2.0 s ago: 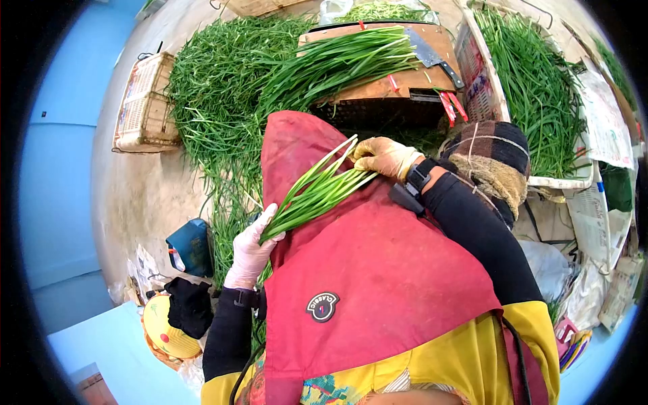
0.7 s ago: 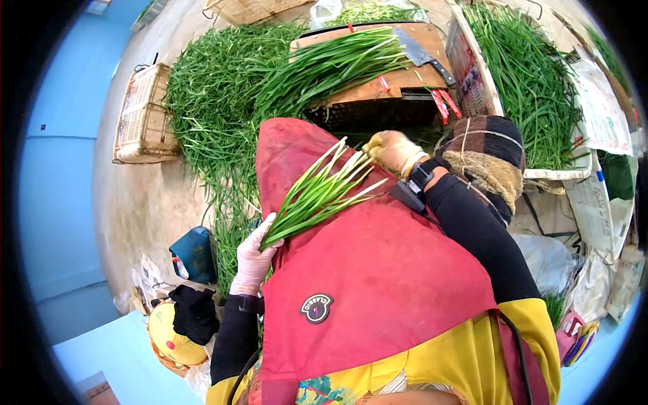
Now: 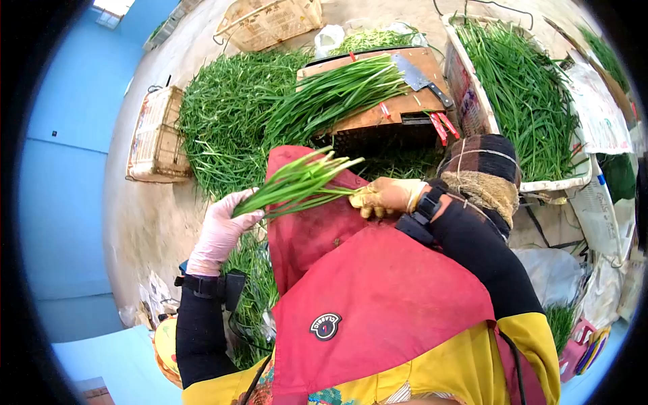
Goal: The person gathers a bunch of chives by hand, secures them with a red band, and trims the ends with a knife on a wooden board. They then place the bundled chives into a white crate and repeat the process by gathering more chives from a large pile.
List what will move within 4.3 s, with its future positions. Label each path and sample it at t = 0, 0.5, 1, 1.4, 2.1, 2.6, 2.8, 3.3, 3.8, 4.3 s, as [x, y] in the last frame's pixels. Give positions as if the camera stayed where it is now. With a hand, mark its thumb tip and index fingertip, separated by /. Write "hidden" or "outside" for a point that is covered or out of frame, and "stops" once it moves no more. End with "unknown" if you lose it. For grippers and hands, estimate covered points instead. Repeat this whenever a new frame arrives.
bunch of chives with clean white stems: [290, 188] [320, 200] [334, 190] [407, 138] [477, 117] [452, 103] [403, 102] [339, 55] [344, 60] [343, 65]
left hand: [261, 211]/[258, 191] [289, 236]/[291, 223] [307, 241]/[302, 211] [291, 188]/[287, 144] [382, 192]/[382, 172] [398, 128]/[377, 65] [423, 116]/[413, 67] [346, 59]/[346, 46] [358, 70]/[355, 56] [369, 88]/[355, 54]
right hand: [352, 199]/[362, 208] [354, 151]/[341, 164] [355, 127]/[345, 131] [470, 72]/[454, 72] [587, 84]/[566, 58] [501, 57]/[482, 52] [449, 50]/[434, 48] [399, 56]/[398, 61] [400, 66]/[395, 70] [406, 66]/[400, 69]

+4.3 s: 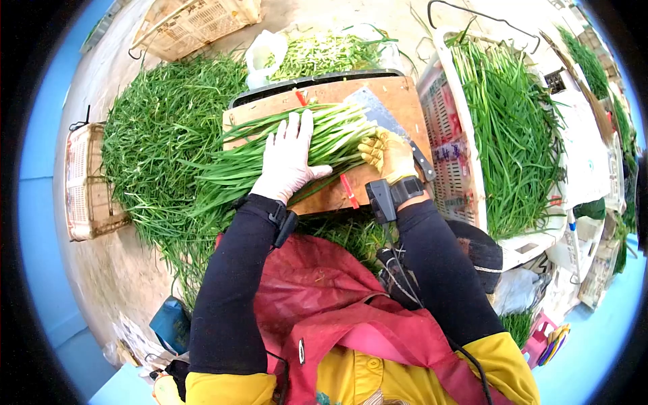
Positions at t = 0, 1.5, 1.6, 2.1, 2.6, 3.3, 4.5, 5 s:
large bunch of leafy chives: hidden hidden hidden hidden hidden [499, 191] [508, 195] [553, 211]
left hand: [328, 168]/[307, 109] [326, 171]/[317, 107] [326, 172]/[320, 107] [326, 160]/[317, 100] unknown
right hand: [382, 124]/[372, 128] [422, 210]/[414, 195] [468, 217]/[460, 200] [517, 234]/[514, 230] [484, 223]/[483, 226] [485, 233]/[496, 216] [510, 237]/[514, 222] [542, 246]/[539, 231]

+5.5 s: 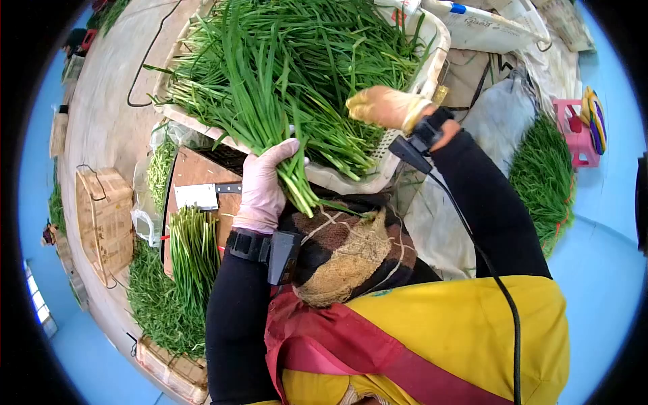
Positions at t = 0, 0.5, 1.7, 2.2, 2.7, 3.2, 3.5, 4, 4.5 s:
large bunch of leafy chives: [263, 116] [250, 128] [252, 133] [237, 147] [210, 154] [187, 136] [272, 114] [233, 128] [224, 132]
left hand: [294, 139]/[290, 130] [265, 155]/[272, 148] [268, 166]/[269, 162] [245, 190]/[239, 170] [207, 208]/[199, 176] [193, 177]/[199, 166] [265, 147]/[275, 130] [247, 157]/[251, 143] [248, 161]/[243, 144]
right hand: [350, 110]/[350, 107] [345, 136]/[350, 138] [339, 110]/[338, 108] [349, 142]/[349, 142] [354, 138]/[358, 136] [326, 109]/[320, 114] [294, 176]/[293, 163] [333, 130]/[347, 134] [297, 144]/[297, 156]

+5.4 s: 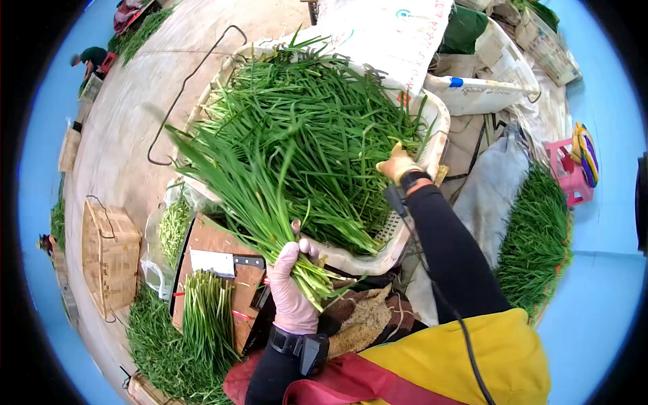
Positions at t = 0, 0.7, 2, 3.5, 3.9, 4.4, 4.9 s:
large bunch of leafy chives: [258, 208] [265, 218] [253, 222] [247, 223] [249, 221] [254, 216] [272, 211]
handful of loose green chives: hidden hidden hidden [379, 132] [390, 100] [379, 109] [378, 116]
left hand: [289, 243]/[289, 224] [297, 242]/[287, 223] [285, 243]/[279, 224] [285, 245]/[274, 228] [290, 245]/[278, 227] [294, 242]/[284, 221] [321, 247]/[293, 221]
right hand: [376, 163]/[399, 139] [399, 153]/[402, 155] [373, 182]/[391, 159] [383, 166]/[387, 148] [403, 138]/[400, 138] [387, 152]/[405, 115] [377, 196]/[378, 168]

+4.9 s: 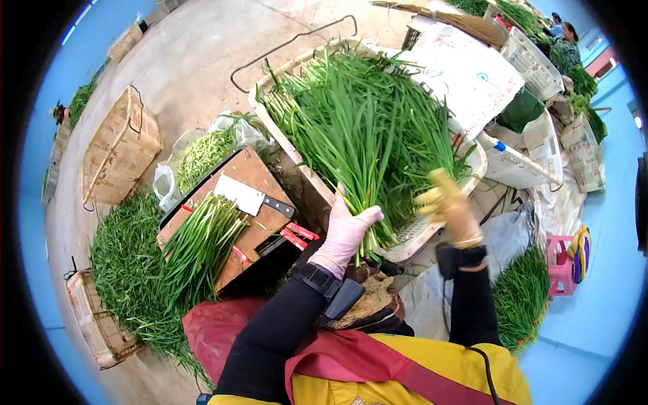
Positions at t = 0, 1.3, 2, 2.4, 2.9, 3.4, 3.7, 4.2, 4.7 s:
large bunch of leafy chives: [352, 162] [153, 361] [183, 377] outside outside outside outside outside outside
left hand: [378, 206]/[361, 179] outside/[166, 391] [186, 402]/[182, 383] unknown
right hand: [432, 188]/[433, 174] [261, 364]/[239, 346] [228, 372]/[209, 351] [282, 315]/[280, 308] [213, 365]/[190, 349] [228, 341]/[232, 331] [233, 339]/[239, 328] [247, 346]/[228, 320] [250, 337]/[244, 331]

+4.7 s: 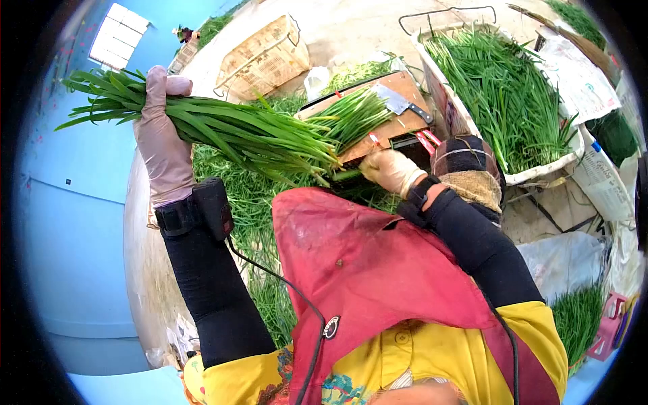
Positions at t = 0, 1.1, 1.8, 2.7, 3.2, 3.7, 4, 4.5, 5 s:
large bunch of leafy chives: [223, 124] [207, 135] [240, 128] [220, 141] [216, 134] [233, 128] [224, 129] [254, 128] [236, 123]
left hand: [156, 71]/[175, 81] [135, 80]/[142, 85] [142, 96]/[153, 95] [137, 99]/[147, 101] [133, 102]/[143, 101] [149, 101]/[163, 99] [140, 102]/[156, 100] [157, 102]/[178, 100] [149, 102]/[168, 99]
right hand: [368, 175]/[363, 170] [385, 163]/[377, 161] [340, 165]/[322, 149] [351, 158]/[346, 156] [345, 169]/[335, 152] [339, 145]/[324, 157] [378, 191]/[374, 178] [320, 140]/[305, 148] [369, 193]/[368, 172]

